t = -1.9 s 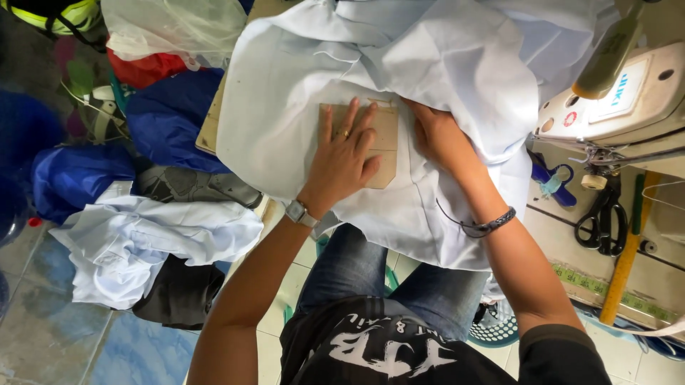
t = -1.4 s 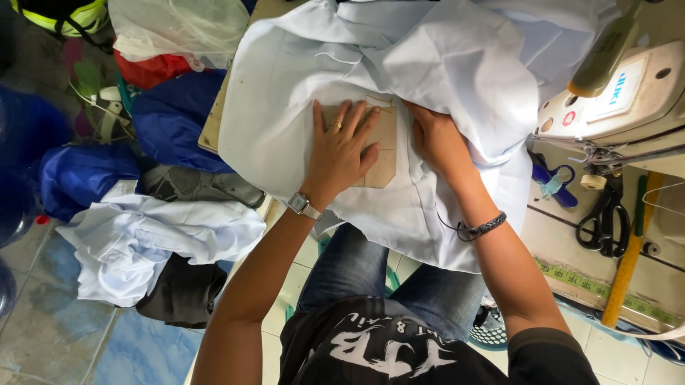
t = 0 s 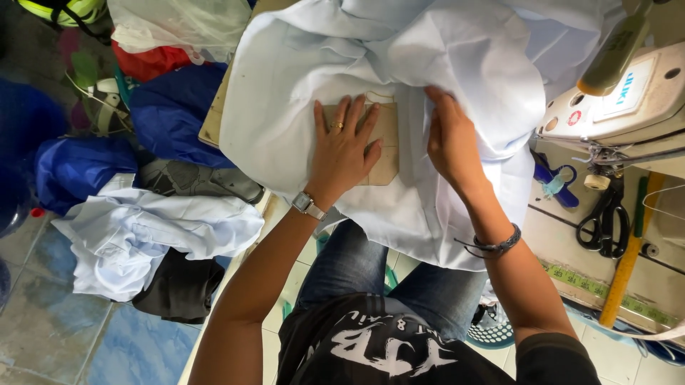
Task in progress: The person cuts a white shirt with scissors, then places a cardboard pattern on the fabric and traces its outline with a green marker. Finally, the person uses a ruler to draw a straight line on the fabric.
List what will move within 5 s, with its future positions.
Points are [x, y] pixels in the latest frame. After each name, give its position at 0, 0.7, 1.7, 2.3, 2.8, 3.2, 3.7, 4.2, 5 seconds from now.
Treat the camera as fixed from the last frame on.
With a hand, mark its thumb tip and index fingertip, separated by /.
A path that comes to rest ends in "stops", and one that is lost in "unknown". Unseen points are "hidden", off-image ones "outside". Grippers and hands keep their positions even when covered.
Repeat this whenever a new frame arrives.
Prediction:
green marker: [641, 206] [641, 206] [649, 198] [556, 272] [427, 147] [410, 124] [409, 144] [412, 184] [416, 191]
left hand: [379, 141]/[378, 108] [377, 155]/[375, 136] [400, 169]/[395, 128] [383, 165]/[387, 128] [381, 169]/[384, 127] [381, 169]/[383, 120] [379, 170]/[383, 121] [381, 169]/[384, 121] [385, 168]/[382, 140]
right hand: [434, 118]/[423, 92] [387, 142]/[383, 122] [647, 221]/[650, 217] [555, 281]/[546, 257] [417, 146]/[416, 137] [406, 123]/[401, 112] [404, 144]/[398, 137] [407, 181]/[400, 177] [413, 190]/[409, 182]

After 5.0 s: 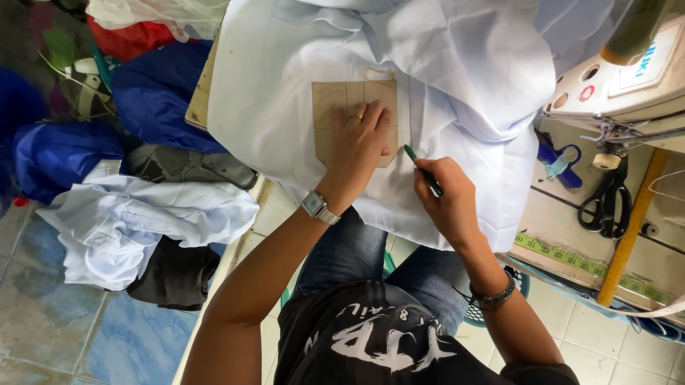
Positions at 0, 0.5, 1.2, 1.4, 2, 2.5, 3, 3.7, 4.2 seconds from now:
green marker: [424, 171] [418, 174] [413, 144] [411, 148] [410, 142] [409, 105] [408, 79] [417, 135] [410, 147]
left hand: [388, 148]/[386, 118] [387, 150]/[386, 146] [391, 157]/[390, 151] [390, 156]/[391, 152] [388, 159]/[395, 154] [386, 158]/[392, 156] [386, 154]/[385, 155] [383, 152]/[389, 141] [382, 153]/[394, 138]
right hand: [420, 170]/[417, 161] [413, 173]/[410, 166] [420, 146]/[424, 145] [418, 149]/[420, 148] [417, 141]/[419, 139] [418, 107]/[422, 108] [418, 77]/[425, 84] [424, 136]/[425, 131] [422, 147]/[418, 150]

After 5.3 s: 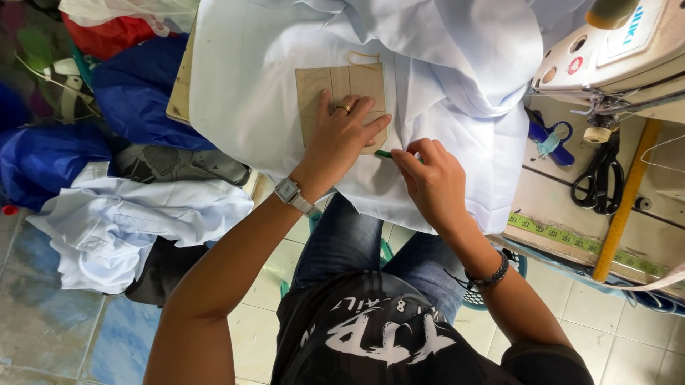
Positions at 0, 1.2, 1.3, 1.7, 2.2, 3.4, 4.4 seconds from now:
green marker: [389, 155] [369, 155] [361, 156] [391, 157] [377, 171] [333, 157] [341, 161]
left hand: [374, 138]/[383, 121] [371, 138]/[389, 117] [371, 138]/[389, 117] [371, 137]/[389, 116] [330, 141]/[369, 137] [315, 149]/[360, 135] [315, 149]/[366, 138]
right hand: [402, 155]/[396, 157] [383, 149]/[377, 155] [375, 150]/[369, 154] [397, 155]/[396, 150] [384, 169]/[376, 156] [346, 150]/[345, 156] [357, 158]/[352, 161]

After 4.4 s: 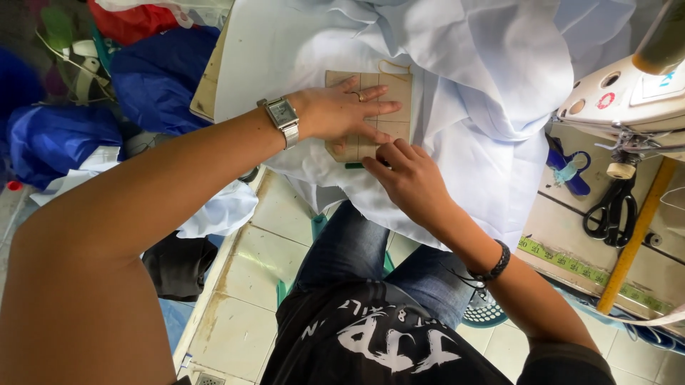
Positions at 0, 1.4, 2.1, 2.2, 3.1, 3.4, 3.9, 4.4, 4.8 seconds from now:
green marker: [359, 165] [338, 156] [425, 102] [420, 104] [322, 145] [322, 145] [326, 110] [325, 76] [327, 67]
left hand: [331, 150]/[382, 144] [338, 153]/[386, 146] [359, 159]/[392, 143] [375, 154]/[392, 145] [373, 136]/[378, 128] [369, 141]/[374, 145] [371, 132]/[381, 123] [363, 126]/[382, 100] [370, 131]/[384, 104]
right hand: [374, 163]/[369, 165] [352, 154]/[347, 158] [428, 114]/[423, 116] [424, 115]/[419, 117] [329, 134]/[333, 139] [330, 132]/[338, 137] [341, 100]/[344, 101] [340, 52]/[346, 71] [338, 47]/[341, 56]

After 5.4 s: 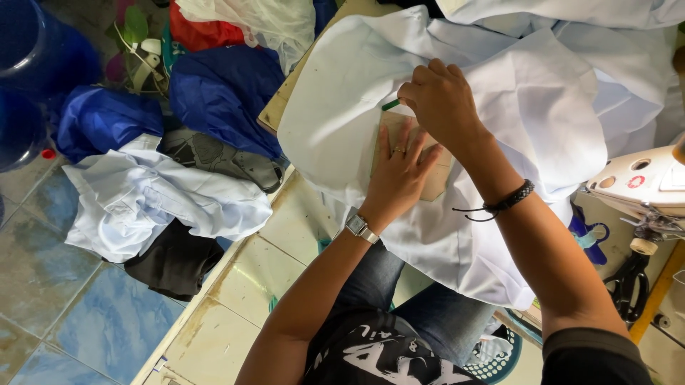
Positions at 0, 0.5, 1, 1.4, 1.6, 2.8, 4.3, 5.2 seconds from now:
cardboard pocket pattern: [412, 155] [413, 154] [415, 154] [415, 151] [415, 151] [415, 152] outside [663, 377]
green marker: [394, 104] [404, 99] [433, 94] [417, 96] [416, 96] [473, 103] outside outside
left hand: [417, 162]/[437, 148] [420, 160]/[433, 147] [427, 164]/[419, 129] [430, 162]/[420, 127] [428, 162]/[421, 126] [428, 160]/[423, 129] [430, 234]/[451, 239] [465, 245]/[487, 250]
right hand: [410, 90]/[411, 101] [418, 87]/[422, 100] [420, 97]/[417, 97] [411, 98]/[412, 96] [409, 96]/[413, 99] [471, 106]/[471, 112] outside outside

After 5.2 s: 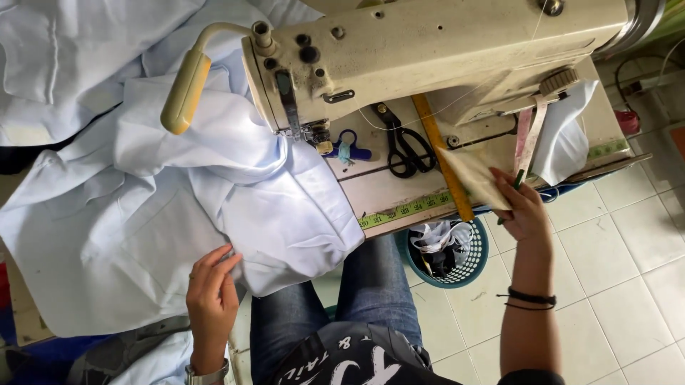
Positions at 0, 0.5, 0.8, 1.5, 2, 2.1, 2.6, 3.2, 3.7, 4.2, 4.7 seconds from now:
white shirt: [180, 198] [180, 198] [180, 198] [195, 197] [63, 207] [17, 220] [57, 131] [156, 158] [194, 187] [215, 193] [201, 200]
cardboard pocket pattern: [476, 178] [507, 155] [482, 159] [467, 170] stops
green marker: [513, 192] [543, 169] [515, 177] [278, 211] [129, 97] [12, 74] [138, 135] [233, 181] [271, 215] [256, 184] [243, 195]
left hand: [220, 270]/[238, 256] [204, 273]/[223, 259] [96, 254]/[109, 234] [61, 214]/[41, 215] outside outside outside [6, 301]/[17, 260] [116, 311]/[92, 284] [166, 205]/[170, 209] [152, 221]/[129, 199]
right hand: [507, 184]/[497, 175] [524, 168]/[544, 176] [502, 179]/[514, 170] [261, 222]/[284, 199] [146, 122]/[138, 88] [86, 98]/[25, 43] [79, 142]/[47, 117] [228, 187]/[227, 171] [279, 212]/[258, 208] [268, 182]/[249, 172] [254, 187]/[233, 184]

